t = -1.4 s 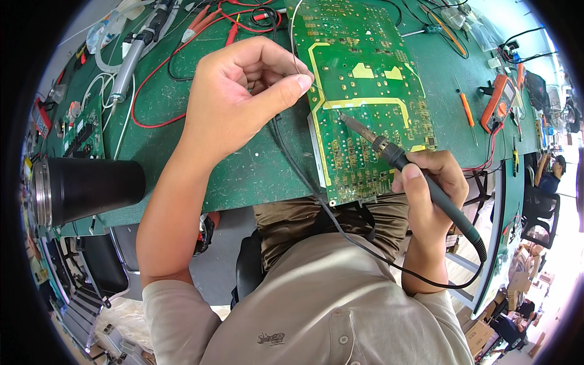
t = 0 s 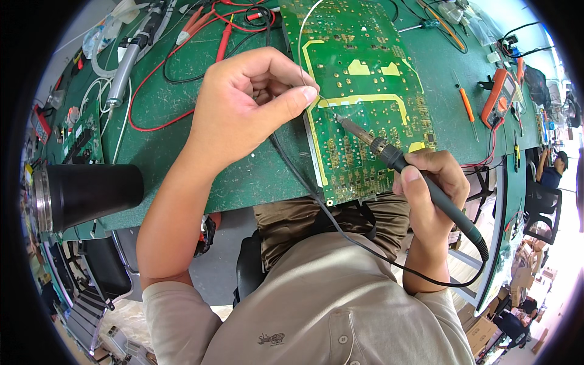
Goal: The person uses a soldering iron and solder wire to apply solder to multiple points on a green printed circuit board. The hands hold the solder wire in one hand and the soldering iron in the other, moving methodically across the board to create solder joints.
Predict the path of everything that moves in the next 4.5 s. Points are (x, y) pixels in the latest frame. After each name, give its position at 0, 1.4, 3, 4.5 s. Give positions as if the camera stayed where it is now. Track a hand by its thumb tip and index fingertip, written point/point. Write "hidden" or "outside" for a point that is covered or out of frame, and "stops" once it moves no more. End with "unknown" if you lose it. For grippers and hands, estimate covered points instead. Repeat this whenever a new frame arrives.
soldering iron with dark handle: (400, 162) (409, 153) (402, 167) (405, 174)
thin silver solder wire: (300, 64) (306, 63) (312, 69) (311, 75)
left hand: (308, 88)/(303, 82) (310, 88)/(305, 81) (316, 100)/(314, 94) (316, 104)/(315, 97)
right hand: (406, 170)/(411, 163) (420, 159)/(419, 153) (412, 176)/(414, 167) (419, 183)/(418, 177)

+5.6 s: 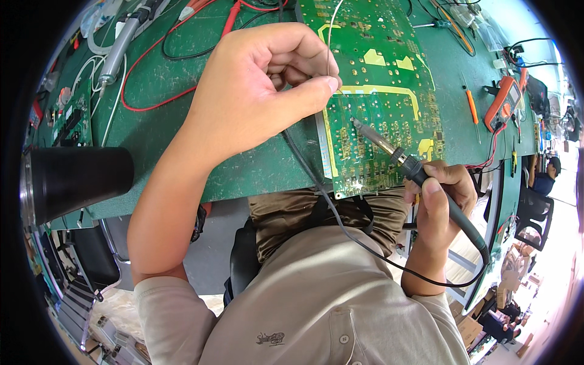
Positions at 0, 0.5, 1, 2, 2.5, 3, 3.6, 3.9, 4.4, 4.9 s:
thin silver solder wire: (328, 55) (340, 59) (343, 57) (324, 45) (314, 38) (327, 47) (342, 64) (339, 69) (348, 68) (347, 69)
left hand: (335, 84)/(333, 78) (337, 91)/(336, 87) (338, 96)/(335, 92) (329, 66)/(331, 47) (324, 50)/(325, 43) (337, 75)/(338, 65) (338, 102)/(338, 92) (336, 104)/(336, 94) (339, 105)/(337, 96) (338, 98)/(337, 91)

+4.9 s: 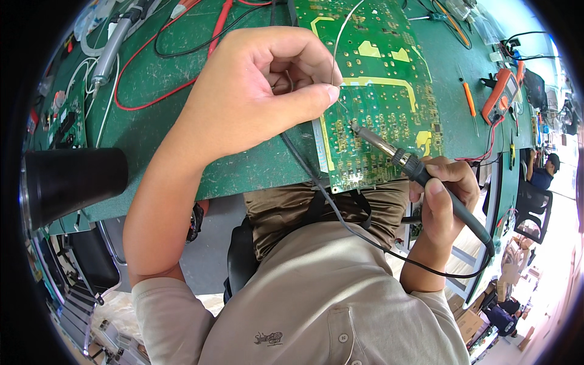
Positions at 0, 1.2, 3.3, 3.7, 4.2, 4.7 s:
soldering iron with dark handle: (417, 170) (417, 172) (418, 183) (413, 189) stops
thin silver solder wire: (334, 58) (333, 66) (335, 66) (340, 73) (340, 77) (331, 64)
left hand: (327, 89)/(325, 82) (325, 100)/(326, 92) (325, 102)/(327, 96) (327, 110)/(327, 104) (327, 109)/(329, 103) (331, 95)/(313, 89)
right hand: (434, 181)/(430, 173) (434, 183)/(432, 174) (429, 200)/(431, 190) (424, 203)/(428, 193) (422, 202)/(426, 190) (426, 199)/(427, 188)

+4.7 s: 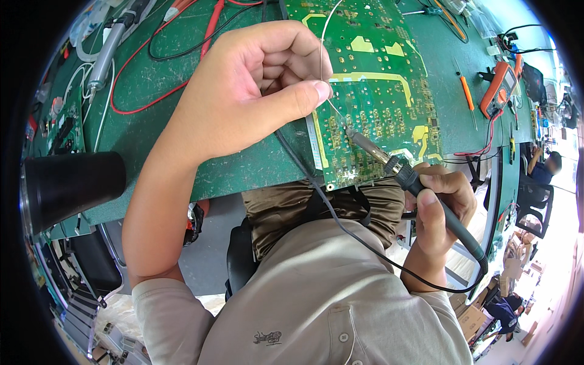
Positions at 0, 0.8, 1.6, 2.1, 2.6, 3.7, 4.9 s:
thin silver solder wire: (321, 59) (326, 71) (333, 78) (323, 72) (317, 71) (321, 79) (321, 76)
left hand: (322, 90)/(303, 85) (321, 114)/(321, 105) (323, 113)/(325, 105) (313, 112)/(315, 103) (315, 104)/(314, 87) (317, 120)/(319, 109) (318, 105)/(322, 91)
right hand: (424, 194)/(425, 183) (430, 200)/(429, 189) (430, 199)/(429, 186) (425, 202)/(428, 189) (435, 189)/(432, 174) (433, 197)/(431, 185) (435, 194)/(432, 179)

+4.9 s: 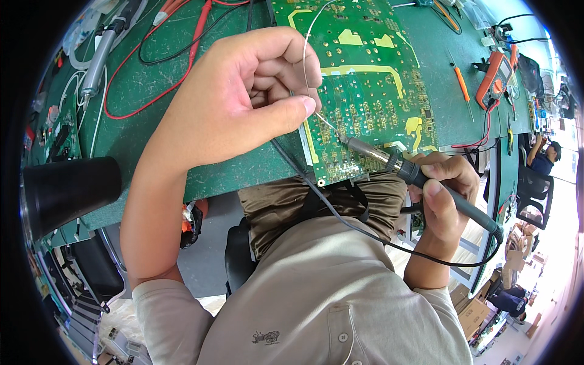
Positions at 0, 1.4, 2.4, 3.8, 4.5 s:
soldering iron with dark handle: (415, 175) (413, 175) (414, 174) (406, 190) (405, 191)
left hand: (303, 101)/(306, 86) (301, 110)/(302, 99) (301, 113)/(302, 99) unknown
right hand: (430, 187)/(426, 172) (429, 187)/(427, 172) (428, 184)/(424, 174) (418, 206)/(422, 193) (420, 206)/(424, 194)

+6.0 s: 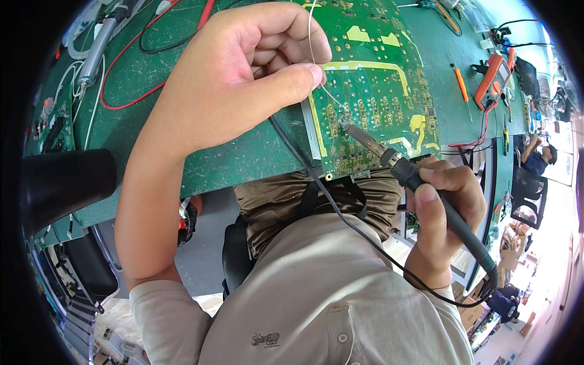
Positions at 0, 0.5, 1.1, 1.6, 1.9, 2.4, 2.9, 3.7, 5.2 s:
soldering iron with dark handle: (413, 179) (398, 187) (404, 183) (400, 184) (400, 184) (406, 179) (406, 140) (400, 141) (407, 136)
thin silver solder wire: (311, 50) (314, 52) (316, 61) (319, 60) (320, 59) (306, 44) (304, 41) (301, 37) (310, 38)
left hand: (313, 73)/(318, 63) (318, 76)/(322, 65) (316, 91)/(317, 83) (317, 94)/(319, 87) (317, 89)/(317, 80) (308, 61)/(312, 49) unknown
right hand: (415, 196)/(423, 188) (405, 203)/(414, 192) (412, 201)/(417, 190) (408, 199)/(417, 188) (406, 201)/(415, 190) (427, 189)/(428, 179) (414, 143)/(419, 140) (414, 147)/(415, 143) (415, 141)/(417, 139)

